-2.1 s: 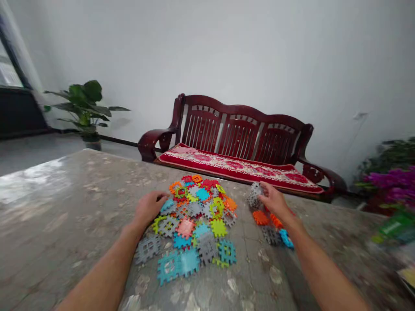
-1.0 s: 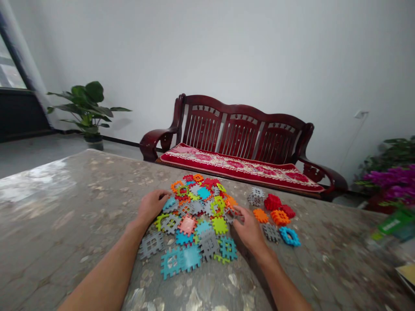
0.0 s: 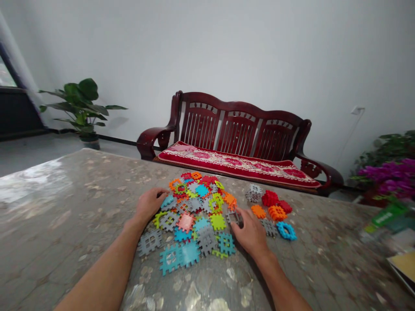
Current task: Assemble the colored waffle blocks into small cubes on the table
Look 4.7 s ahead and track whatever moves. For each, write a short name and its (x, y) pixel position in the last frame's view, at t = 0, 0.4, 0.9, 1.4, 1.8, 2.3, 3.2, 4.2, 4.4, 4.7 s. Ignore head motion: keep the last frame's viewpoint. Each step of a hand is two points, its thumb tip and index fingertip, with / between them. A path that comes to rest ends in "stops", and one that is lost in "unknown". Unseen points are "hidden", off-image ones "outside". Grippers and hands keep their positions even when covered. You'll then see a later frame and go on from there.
gray lattice waffle block: (232, 217) (232, 219) (232, 220) (233, 215) (237, 216) (267, 222) hidden (272, 225) (272, 225) (268, 222)
orange solid waffle block: (258, 212) (258, 212) (258, 212) (258, 212) (258, 212) (258, 212) (255, 209) (239, 194) (237, 196) (238, 199)
right hand: (235, 222)/(235, 210) (234, 227)/(230, 211) (233, 226)/(228, 212) (232, 219)/(233, 207) (238, 222)/(237, 207) (268, 226)/(272, 213) (256, 213)/(261, 208) (239, 198)/(245, 188) (236, 199)/(243, 193) (254, 213)/(256, 202)

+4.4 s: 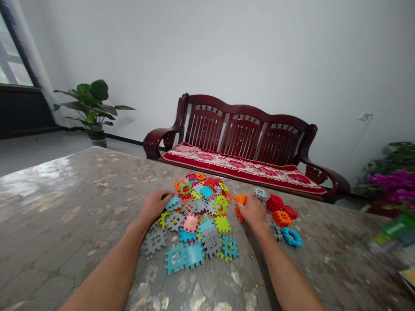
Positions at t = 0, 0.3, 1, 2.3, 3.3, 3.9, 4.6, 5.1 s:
gray lattice waffle block: (276, 230) (272, 227) (264, 220) hidden (261, 208) stops
stacked gray waffle blocks: (278, 234) (273, 231) (265, 225) hidden (262, 211) stops
gray window waffle block: (213, 244) (213, 244) (213, 244) (213, 244) (221, 235) (245, 216) (247, 224) (242, 226)
gray solid waffle block: (211, 236) (211, 236) (211, 236) (211, 236) (220, 228) (236, 222) stops
right hand: (241, 202)/(247, 196) (258, 217)/(260, 206) (273, 229)/(265, 224) (256, 220)/(248, 211) (223, 243)/(220, 221) (244, 222)/(246, 208) (251, 232)/(242, 215) (237, 230)/(235, 212)

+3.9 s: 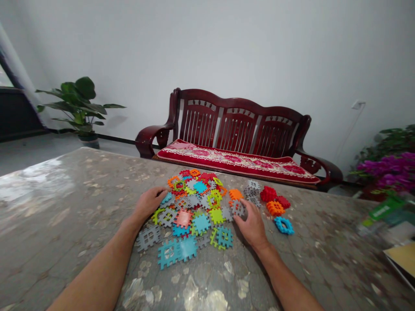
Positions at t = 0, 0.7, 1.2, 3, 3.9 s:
gray window waffle block: (238, 208) (240, 216) (235, 218) (254, 199) (253, 200)
right hand: (238, 215)/(239, 201) (244, 224)/(235, 208) (230, 222)/(228, 205) (258, 207)/(256, 192) (242, 214)/(237, 208)

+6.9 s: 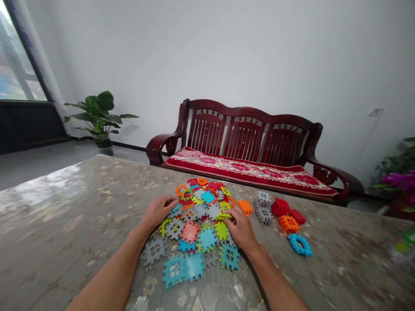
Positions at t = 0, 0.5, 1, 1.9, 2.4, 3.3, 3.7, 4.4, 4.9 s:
lime green ring waffle block: (224, 217) (223, 228) (223, 231) stops
gray lattice waffle block: hidden hidden hidden (176, 213) hidden hidden (173, 213) (177, 200) (185, 203)
left hand: (178, 201)/(178, 203) (177, 202)/(176, 206) (176, 200)/(176, 205) (178, 202)/(179, 206) (173, 216)/(177, 204) (175, 210)/(177, 201) (173, 222)/(179, 208) (176, 193)/(174, 203) (189, 196)/(187, 205)
right hand: (227, 220)/(222, 215) (234, 227)/(222, 220) (234, 222)/(225, 220) (229, 221)/(221, 221) stops

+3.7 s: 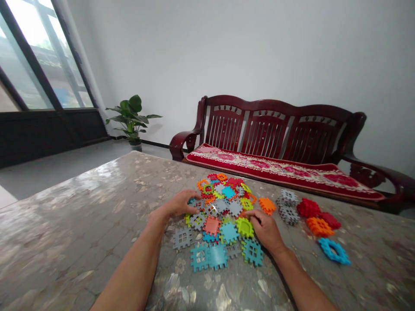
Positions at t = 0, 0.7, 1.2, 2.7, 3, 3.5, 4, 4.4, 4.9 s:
gray lattice waffle block: (196, 205) (201, 193) (208, 196) (283, 208) (290, 210) stops
left hand: (198, 213)/(202, 200) (199, 186)/(198, 196) (212, 190)/(209, 198) (204, 180)/(203, 177) (187, 184)/(187, 181) (189, 186)/(190, 183) (191, 188)/(194, 186) stops
right hand: (252, 218)/(244, 216) (252, 218)/(244, 216) (253, 216)/(245, 213) (275, 209)/(279, 195) (292, 217)/(299, 203) (296, 217)/(298, 202) (283, 215)/(299, 201) (286, 217)/(300, 204) (287, 217)/(293, 203)

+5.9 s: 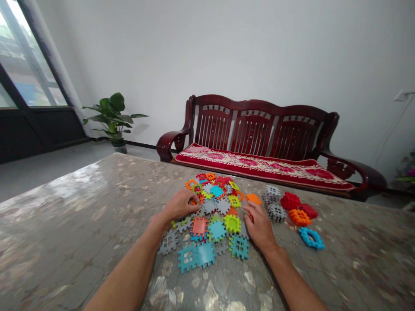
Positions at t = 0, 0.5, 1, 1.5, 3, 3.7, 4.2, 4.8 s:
gray solid waffle block: (224, 206) (224, 206) (224, 206) (224, 206) (228, 204) (242, 203) (250, 203) (238, 206)
left hand: (199, 207)/(198, 205) (198, 195)/(196, 194) (175, 190)/(179, 186) (182, 193)/(187, 190) stops
right hand: (248, 216)/(242, 208) (248, 215)/(242, 209) (248, 213)/(242, 208) (240, 210)/(234, 204) (234, 203)/(228, 201) (249, 203)/(245, 198) (258, 204)/(254, 197) (247, 207)/(241, 200)

